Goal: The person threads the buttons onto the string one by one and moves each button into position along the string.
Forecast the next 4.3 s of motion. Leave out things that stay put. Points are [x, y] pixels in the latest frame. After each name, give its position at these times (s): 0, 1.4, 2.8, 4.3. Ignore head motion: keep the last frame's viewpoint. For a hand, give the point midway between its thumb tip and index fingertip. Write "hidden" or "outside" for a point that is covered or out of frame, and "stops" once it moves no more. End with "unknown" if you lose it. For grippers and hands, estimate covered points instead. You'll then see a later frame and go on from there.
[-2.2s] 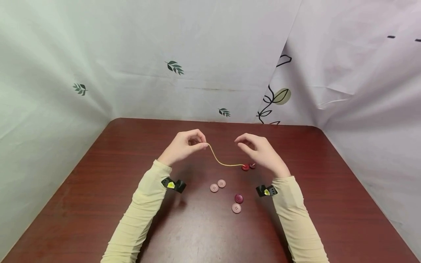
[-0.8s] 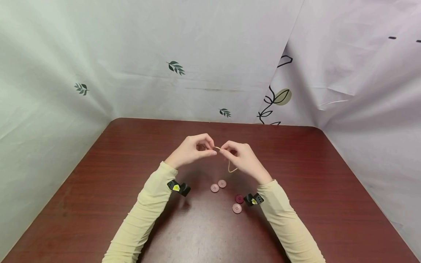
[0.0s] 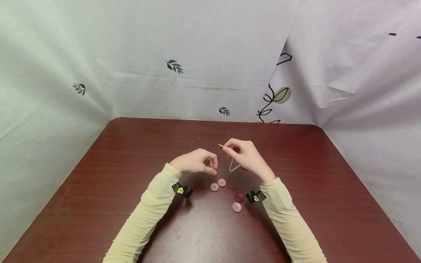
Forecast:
pink button: [214, 187] [214, 186] [214, 166] [215, 146]
left hand: [212, 174] [211, 189] [212, 167] [211, 146]

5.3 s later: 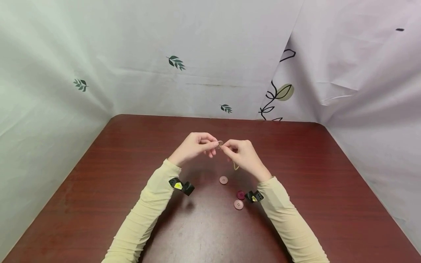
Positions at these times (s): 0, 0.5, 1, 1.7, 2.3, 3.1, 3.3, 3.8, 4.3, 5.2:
yellow string: [235, 167] [236, 165] [235, 166] [235, 165] [234, 165] [234, 167] [233, 167] [227, 163] [225, 161] [227, 156]
left hand: [216, 145] [215, 144] [216, 144] [217, 145] [217, 143] [216, 144] [215, 145] [216, 147] [214, 143] [210, 137]

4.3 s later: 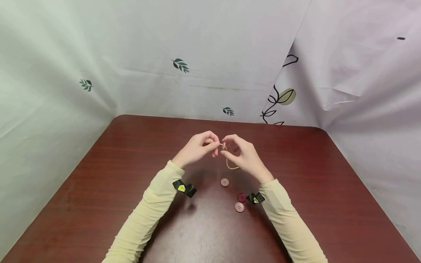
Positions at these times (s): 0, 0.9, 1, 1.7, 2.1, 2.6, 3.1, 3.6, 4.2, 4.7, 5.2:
yellow string: [227, 163] [229, 158] [230, 158] [230, 151] [230, 151] [229, 150] [229, 149] [228, 150] [227, 150] [228, 150] [225, 157]
pink button: [224, 146] [229, 149] [229, 149] [235, 156] [238, 158] [241, 160] [244, 162] [245, 164] [243, 165] stops
left hand: [216, 145] [213, 139] [213, 139] [211, 137] [211, 136] [210, 136] [209, 135] [208, 134] [208, 135] [209, 135] [211, 138]
right hand: [219, 148] [224, 151] [225, 151] [231, 158] [235, 160] [237, 162] [241, 164] [242, 166] [245, 165] [246, 155] [242, 147]

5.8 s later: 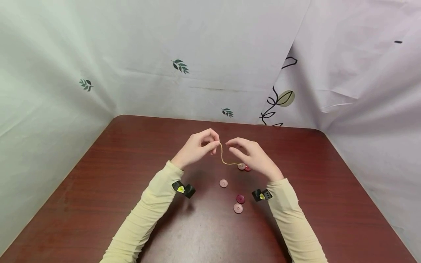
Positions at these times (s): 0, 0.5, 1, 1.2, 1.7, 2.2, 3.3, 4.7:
yellow string: [223, 161] [225, 164] [229, 164] [234, 160] [238, 158] stops
left hand: [216, 144] [220, 146] [219, 146] [219, 146] [218, 147] [221, 159] [227, 185] [220, 190]

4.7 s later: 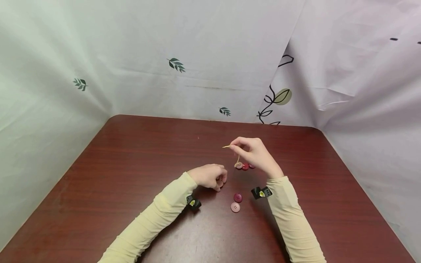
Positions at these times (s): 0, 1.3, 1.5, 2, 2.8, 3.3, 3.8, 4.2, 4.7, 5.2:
yellow string: [238, 158] [238, 158] [238, 158] [235, 162] [234, 164] stops
pink button: [221, 181] [218, 155] [217, 153] [217, 150] [217, 150] [219, 151] [219, 151] [221, 151] stops
left hand: [217, 189] [217, 159] [217, 157] [216, 153] [217, 153] [219, 155] [218, 154] [218, 155] stops
right hand: [228, 149] [227, 151] [226, 152] [223, 154] [221, 155] stops

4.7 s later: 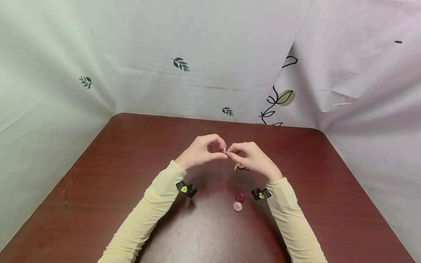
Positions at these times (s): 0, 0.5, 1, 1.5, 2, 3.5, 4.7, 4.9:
yellow string: [236, 165] [237, 165] [237, 164] [233, 165] [228, 162] [232, 156] [229, 149] [229, 149]
pink button: [225, 150] [227, 150] [228, 150] [228, 148] [227, 146] [233, 150] [234, 154] [235, 155]
left hand: [222, 155] [224, 155] [224, 152] [224, 149] [223, 147] [218, 142] stops
right hand: [225, 158] [225, 157] [227, 156] [224, 153] [224, 149] [230, 153] [231, 157] [231, 159]

